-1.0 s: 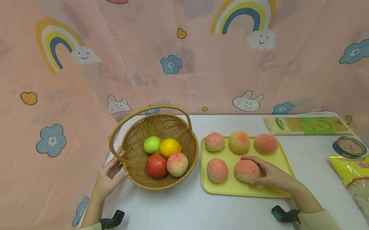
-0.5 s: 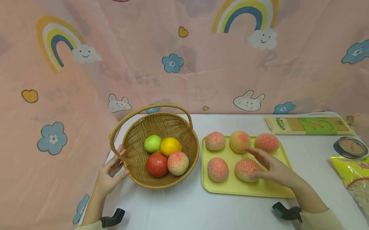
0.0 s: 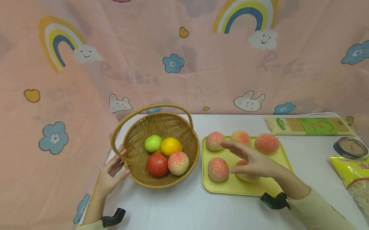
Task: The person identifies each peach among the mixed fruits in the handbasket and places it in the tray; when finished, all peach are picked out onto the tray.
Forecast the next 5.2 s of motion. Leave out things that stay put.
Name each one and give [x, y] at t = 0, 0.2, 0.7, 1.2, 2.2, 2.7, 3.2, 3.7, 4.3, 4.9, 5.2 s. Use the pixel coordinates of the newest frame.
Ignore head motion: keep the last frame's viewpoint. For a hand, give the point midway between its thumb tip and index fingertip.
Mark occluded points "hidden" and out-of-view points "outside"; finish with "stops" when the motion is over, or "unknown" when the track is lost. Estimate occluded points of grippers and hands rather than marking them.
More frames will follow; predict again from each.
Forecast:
speckled pink peach: [179, 164] [179, 164] [179, 164] [179, 164] [179, 165] [178, 166] [178, 164] [181, 156] [223, 146] [271, 161] [280, 170]
right hand: [231, 156] [219, 156] [192, 151] [180, 152] [181, 160] [182, 161] [181, 163] [185, 156] [228, 146] [276, 159] [286, 165]

